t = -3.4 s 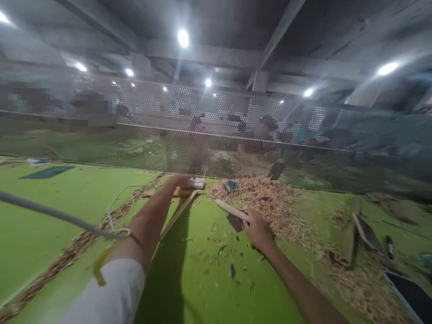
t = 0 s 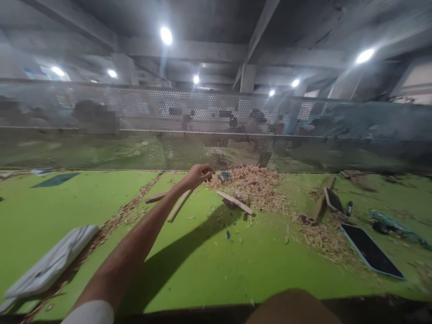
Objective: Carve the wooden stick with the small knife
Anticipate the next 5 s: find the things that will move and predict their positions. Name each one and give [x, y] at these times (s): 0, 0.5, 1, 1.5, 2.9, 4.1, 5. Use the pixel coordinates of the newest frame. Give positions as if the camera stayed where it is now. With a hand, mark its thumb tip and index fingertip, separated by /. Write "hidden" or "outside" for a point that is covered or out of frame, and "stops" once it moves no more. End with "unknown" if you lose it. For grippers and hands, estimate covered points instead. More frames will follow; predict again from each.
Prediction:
pale flat wooden stick: [235, 202] [235, 202] [230, 198] [227, 187] [222, 205] [219, 207] [219, 207]
rounded wooden stick: [180, 205] [180, 205] [186, 193] [191, 191] [195, 196] [190, 201] [190, 201]
left hand: [212, 173]/[214, 176] [207, 169]/[207, 172] [190, 203]/[193, 199] [187, 199]/[186, 204] [192, 199]/[192, 199] [217, 210]/[218, 213] [212, 212]/[216, 213]

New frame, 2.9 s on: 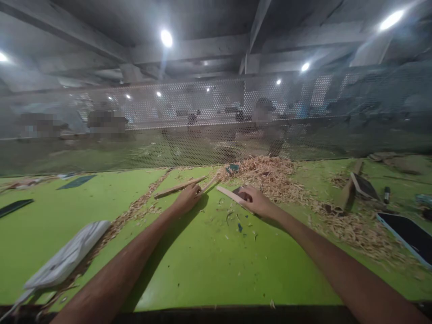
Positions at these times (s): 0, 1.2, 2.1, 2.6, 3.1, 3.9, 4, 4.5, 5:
left hand: [201, 193]/[202, 193] [227, 201]/[229, 204] [222, 205]/[227, 206] [221, 204]/[226, 206] [221, 206]/[227, 207] [220, 204]/[223, 204] [219, 205]/[222, 205] [220, 207]/[220, 210] [220, 207]/[222, 209]
right hand: [243, 198]/[237, 195] [226, 200]/[229, 202] [255, 178]/[250, 180] unknown

